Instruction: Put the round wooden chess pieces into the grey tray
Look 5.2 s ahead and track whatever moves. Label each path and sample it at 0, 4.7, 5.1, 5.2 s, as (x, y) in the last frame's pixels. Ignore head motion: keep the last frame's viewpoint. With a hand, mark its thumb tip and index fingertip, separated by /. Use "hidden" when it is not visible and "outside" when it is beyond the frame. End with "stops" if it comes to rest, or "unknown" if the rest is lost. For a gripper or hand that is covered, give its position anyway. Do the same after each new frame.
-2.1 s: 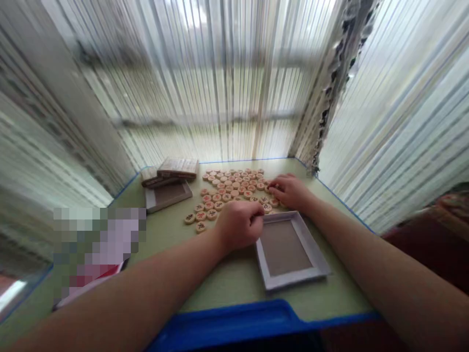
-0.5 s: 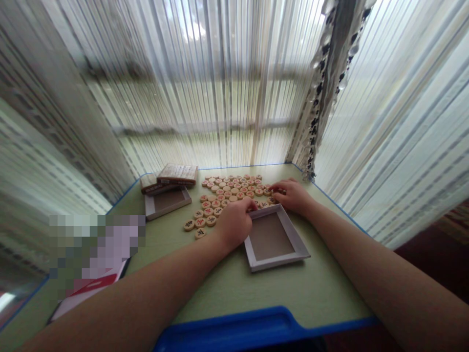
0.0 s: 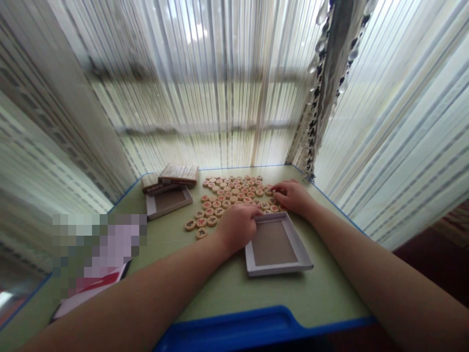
grey shallow cardboard tray: (275, 243) (281, 259) stops

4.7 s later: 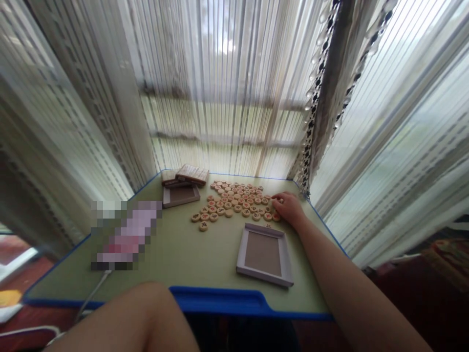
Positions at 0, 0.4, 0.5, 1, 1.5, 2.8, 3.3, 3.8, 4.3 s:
grey shallow cardboard tray: (264, 254) (264, 254) (264, 254) (264, 254) (249, 243) (255, 236) (256, 239) (255, 239) (255, 235)
round wooden chess piece: (276, 200) (276, 200) (278, 200) (278, 199) (262, 206) (252, 220) (249, 222) (246, 224) (242, 225)
right hand: (272, 200)/(278, 198) (272, 203)/(280, 201) (272, 203)/(280, 202) (273, 201)/(280, 201) (258, 210)/(262, 204) (249, 224)/(255, 219) (247, 224)/(247, 211) (245, 223)/(246, 216) (249, 207)/(260, 203)

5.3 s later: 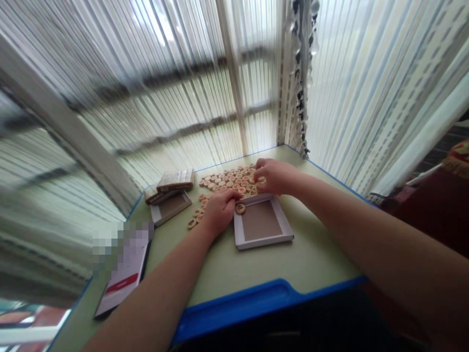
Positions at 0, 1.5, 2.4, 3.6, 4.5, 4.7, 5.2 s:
grey shallow cardboard tray: (261, 221) (265, 229) (266, 230) (262, 235) (261, 230) stops
left hand: (234, 199)/(241, 200) (235, 203)/(245, 203) (238, 203)/(246, 205) (230, 211)/(237, 216) (240, 182)/(246, 187) (249, 187)/(254, 191) (251, 188)/(254, 192)
right hand: (254, 185)/(259, 176) (270, 167)/(279, 168) (280, 158)/(286, 164) (274, 170)/(280, 176) (275, 157)/(285, 161) (264, 169)/(270, 164) (254, 188)/(260, 183)

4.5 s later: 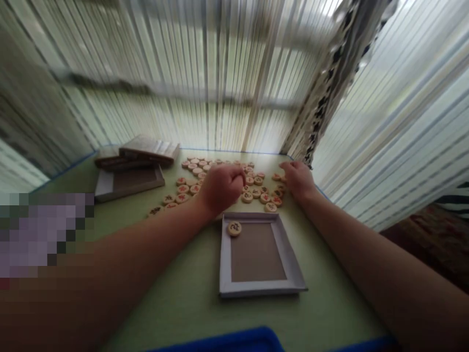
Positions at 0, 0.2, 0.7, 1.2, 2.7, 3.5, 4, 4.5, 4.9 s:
left hand: (239, 182)/(244, 189) (245, 191)/(250, 197) stops
right hand: (280, 167)/(286, 174) (265, 176)/(271, 173) (253, 194)/(259, 190) (239, 233)/(242, 227) (240, 235)/(241, 230) (254, 229)/(246, 226) (253, 229)/(242, 225) (249, 226)/(240, 225) (245, 231)/(236, 230)

